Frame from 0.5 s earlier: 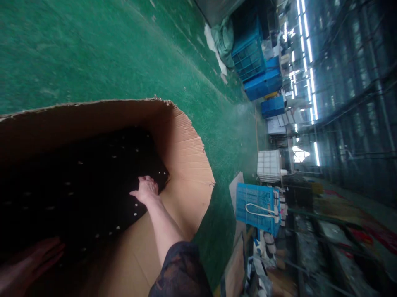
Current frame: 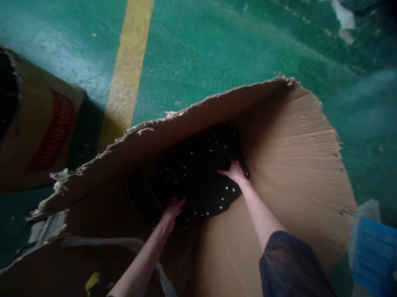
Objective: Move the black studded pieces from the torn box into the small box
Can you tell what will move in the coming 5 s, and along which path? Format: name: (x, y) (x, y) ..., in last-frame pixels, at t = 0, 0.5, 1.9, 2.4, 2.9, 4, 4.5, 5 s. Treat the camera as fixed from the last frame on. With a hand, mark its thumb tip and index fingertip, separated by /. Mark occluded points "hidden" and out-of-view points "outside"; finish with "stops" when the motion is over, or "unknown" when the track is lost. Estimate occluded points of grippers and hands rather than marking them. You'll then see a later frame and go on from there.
stack of black studded fabric pieces: (203, 183) (202, 190) hidden hidden outside outside outside outside
right hand: (219, 171)/(231, 159) (214, 187)/(219, 176) unknown

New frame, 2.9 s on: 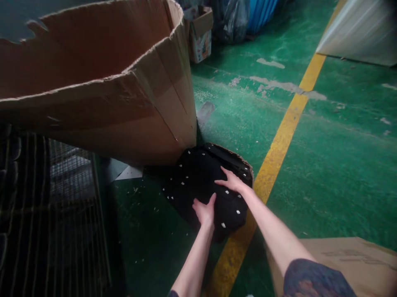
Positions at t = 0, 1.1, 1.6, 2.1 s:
left hand: (213, 193)/(199, 196) (193, 208)/(183, 209) (190, 203)/(188, 203) (188, 206)/(185, 208)
right hand: (217, 180)/(223, 165) (227, 185)/(231, 174) (227, 185)/(232, 175) (246, 200)/(251, 191)

